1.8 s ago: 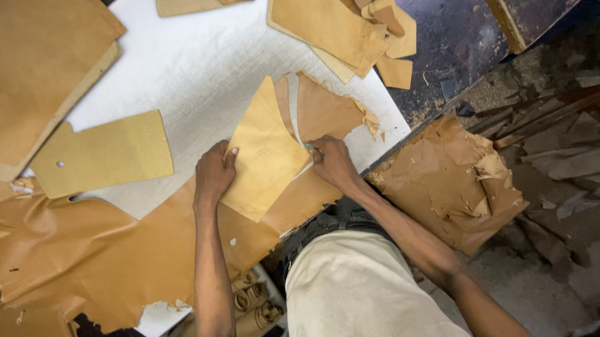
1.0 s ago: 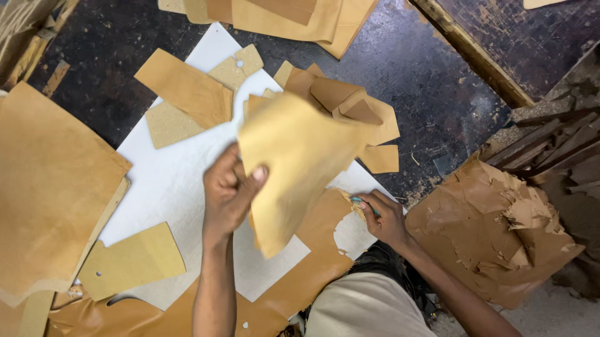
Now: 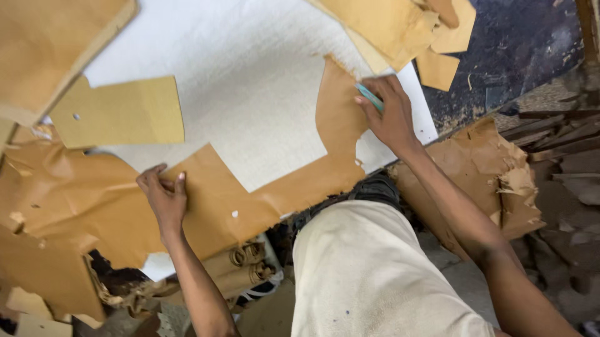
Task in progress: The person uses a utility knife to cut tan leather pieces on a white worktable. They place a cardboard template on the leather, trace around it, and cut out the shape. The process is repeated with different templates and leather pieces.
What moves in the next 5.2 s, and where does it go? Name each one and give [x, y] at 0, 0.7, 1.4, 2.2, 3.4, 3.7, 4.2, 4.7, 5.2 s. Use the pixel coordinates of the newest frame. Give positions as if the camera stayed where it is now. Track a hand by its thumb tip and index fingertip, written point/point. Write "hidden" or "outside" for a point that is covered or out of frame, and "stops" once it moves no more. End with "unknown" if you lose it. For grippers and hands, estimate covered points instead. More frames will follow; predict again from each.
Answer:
teal utility knife: [369, 96] [354, 58] [364, 56] [426, 48] [342, 123] [335, 137] [358, 154] [359, 149] [275, 159]
large ragged tan leather sheet: [122, 206] [150, 206] [171, 220] [166, 212] stops
small cream cardboard template with red writing: [368, 54] hidden hidden [367, 54] [299, 158] [293, 170] [300, 166] [302, 161] [307, 152]
left hand: [182, 174]/[165, 164] [203, 179]/[185, 171] [357, 173]/[340, 139] [350, 155]/[349, 129] [266, 206]/[244, 185] [276, 206]/[256, 185] [280, 202]/[261, 182] [281, 199]/[265, 179] [317, 200]/[301, 173]
right hand: [360, 99]/[366, 85] [349, 67]/[361, 59] [350, 53]/[349, 39] [410, 46]/[414, 39] [321, 130]/[324, 125] [323, 138]/[322, 133] [344, 156]/[344, 143] [348, 150]/[346, 141] [292, 162]/[272, 152]

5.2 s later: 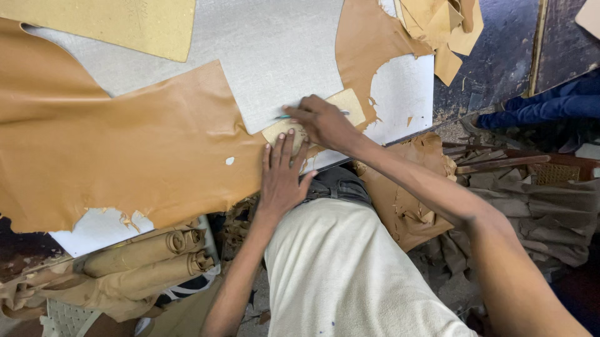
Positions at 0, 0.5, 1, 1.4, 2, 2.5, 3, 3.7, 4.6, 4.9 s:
teal utility knife: [286, 117] [416, 86] [359, 116] [368, 136] [380, 163] [362, 172] [280, 156] [313, 182] [428, 117] [388, 129]
small cream cardboard template with red writing: [314, 120] [324, 125] [309, 138] [309, 140] [309, 140] [329, 132] [327, 125] stops
left hand: [315, 171]/[303, 141] [328, 172]/[321, 136] [336, 165]/[340, 122] [332, 164]/[336, 125] [330, 162]/[333, 123] [299, 154]/[322, 120] [294, 128]/[325, 109] [298, 129]/[339, 111] [293, 138]/[325, 114] [313, 144]/[305, 118]
right hand: [302, 124]/[285, 108] [375, 104]/[363, 89] [360, 124]/[359, 113] [357, 146]/[361, 129] [383, 173]/[382, 166] [367, 178]/[363, 170] [285, 165]/[281, 150] [318, 195]/[312, 179] [392, 139]/[376, 130] [396, 135]/[386, 123]

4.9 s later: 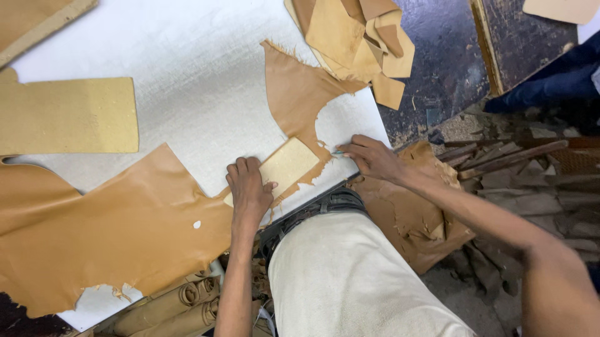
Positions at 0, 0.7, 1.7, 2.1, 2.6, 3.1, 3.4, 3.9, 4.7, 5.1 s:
teal utility knife: [343, 154] [314, 131] [299, 188] [334, 178] [327, 158] [249, 202] [252, 197] [303, 188] [420, 76] [323, 45]
large ragged tan leather sheet: [108, 234] [108, 234] [108, 234] [110, 241] [106, 243] [109, 240] [114, 234] [155, 214] [104, 234] [104, 234]
small cream cardboard template with red writing: [284, 167] [292, 168] [251, 201] [298, 176] [279, 165] [279, 165] [279, 165] [279, 165] [266, 123] [236, 137]
rectangular tan leather cutout: hidden [289, 141] hidden hidden hidden hidden hidden [303, 166] [303, 166] [286, 155]
long pale tan leather piece: [333, 33] [333, 33] [333, 33] [333, 33] [333, 33] [333, 33] [333, 33] [333, 33] [333, 33] [320, 17]
left hand: [274, 185]/[260, 164] [275, 189]/[272, 180] [241, 215]/[237, 197] [232, 217]/[233, 206] [239, 209]/[233, 202] [237, 206]/[233, 203] [237, 207]/[233, 205] [248, 205]/[242, 192] [263, 158]/[229, 132] [260, 179]/[237, 170]
right hand: [352, 158]/[339, 149] [303, 133]/[305, 126] [272, 202]/[274, 193] [314, 165]/[315, 158] [316, 157]/[322, 142] [258, 211]/[248, 197] [259, 218]/[252, 198] [310, 193]/[306, 181] [420, 84]/[413, 70] [304, 48]/[321, 35]

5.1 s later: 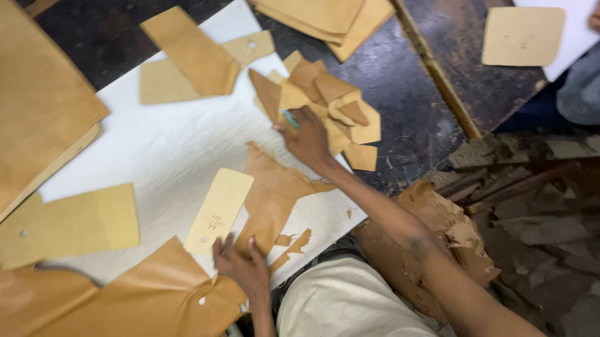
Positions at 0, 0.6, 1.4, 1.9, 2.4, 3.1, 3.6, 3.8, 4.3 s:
teal utility knife: [291, 119] [278, 113] [276, 256] hidden hidden [256, 218] [312, 245] [331, 229] [346, 215]
small cream cardboard template with red writing: [218, 211] [218, 211] [218, 211] [232, 188] [245, 197] outside hidden hidden hidden
rectangular tan leather cutout: [264, 220] [266, 233] [237, 262] [276, 166] hidden hidden hidden hidden hidden
long pale tan leather piece: [284, 98] [299, 103] [267, 214] [297, 154] hidden hidden hidden hidden hidden
thin ragged leather strip: [291, 249] [291, 249] [291, 249] [291, 249] [291, 249] [239, 265] [275, 264] [298, 251] [305, 277]
left hand: [252, 239]/[231, 234] [237, 263]/[222, 254] [237, 266]/[235, 254] [235, 221]/[218, 209] [257, 222]/[217, 203] outside outside [232, 274]/[234, 264] [278, 239]/[276, 230]
right hand: [274, 125]/[288, 111] [276, 118]/[272, 107] [272, 259]/[251, 247] [295, 150]/[294, 134] unknown

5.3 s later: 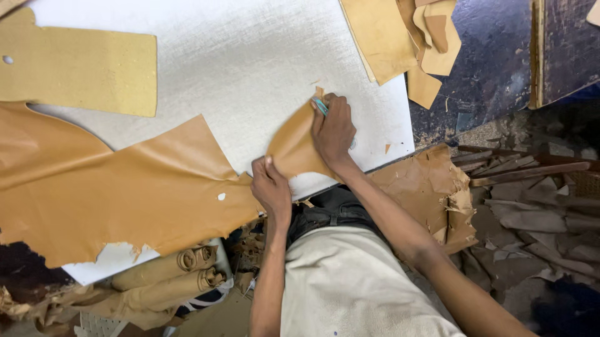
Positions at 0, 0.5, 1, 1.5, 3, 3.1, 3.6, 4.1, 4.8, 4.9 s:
teal utility knife: [322, 107] [341, 117] [392, 119] [333, 152] [393, 141] [442, 123] [348, 117] [325, 133] [291, 155] [261, 168]
triangular ragged tan leather scrap: [300, 145] [326, 151] [365, 144] [365, 136] [359, 133] [364, 131] [361, 121] outside hidden hidden
left hand: [269, 155]/[272, 159] [287, 165]/[288, 167] [300, 139]/[297, 138] [303, 129]/[299, 132] [334, 164]/[326, 144] [335, 163]/[326, 143] [332, 162]/[306, 137] [340, 167]/[333, 157] [196, 257]/[195, 250] [167, 261]/[160, 253]
right hand: [316, 103]/[326, 97] [344, 123]/[347, 118] [387, 117]/[391, 114] [329, 150]/[327, 133] [366, 163]/[350, 153] [402, 147]/[383, 133] [342, 128]/[337, 103] outside [274, 161]/[279, 147] [246, 177]/[254, 162]

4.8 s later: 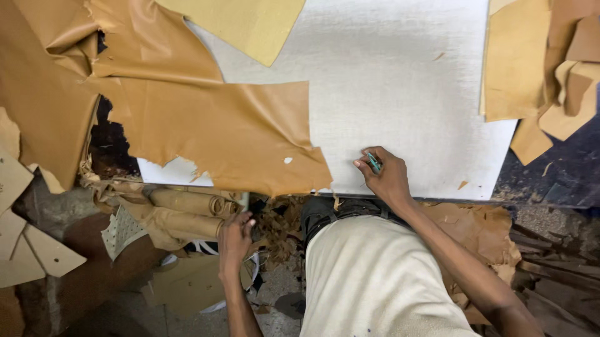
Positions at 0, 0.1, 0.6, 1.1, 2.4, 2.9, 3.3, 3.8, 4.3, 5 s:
teal utility knife: [373, 162] [340, 164] [346, 167] [377, 185] [391, 190] [376, 178] [361, 152] [255, 56] [236, 103] [210, 170]
large ragged tan leather sheet: [206, 117] [206, 117] [227, 122] [252, 138] [294, 142] [283, 141] [263, 120] [275, 92] [256, 176] [219, 209]
large yellow notched cardboard template: [248, 23] [248, 23] [248, 23] [248, 23] [248, 23] [248, 23] [248, 23] [212, 16] [193, 32] [157, 61]
left hand: [248, 220]/[249, 213] [224, 213]/[221, 204] [231, 192]/[227, 199] [269, 218]/[262, 213] [403, 230]/[409, 207] [442, 240]/[455, 227] [383, 239]/[401, 231] [230, 150]/[225, 154] [209, 247]/[207, 232] [147, 276]/[138, 265]
right hand: [356, 161]/[364, 152] [325, 167]/[336, 156] [331, 170]/[339, 172] [362, 190]/[372, 188] [376, 201]/[393, 193] [367, 194]/[378, 179] [351, 165]/[363, 148] [258, 63]/[251, 45] [197, 101]/[192, 81] [199, 181]/[207, 173]

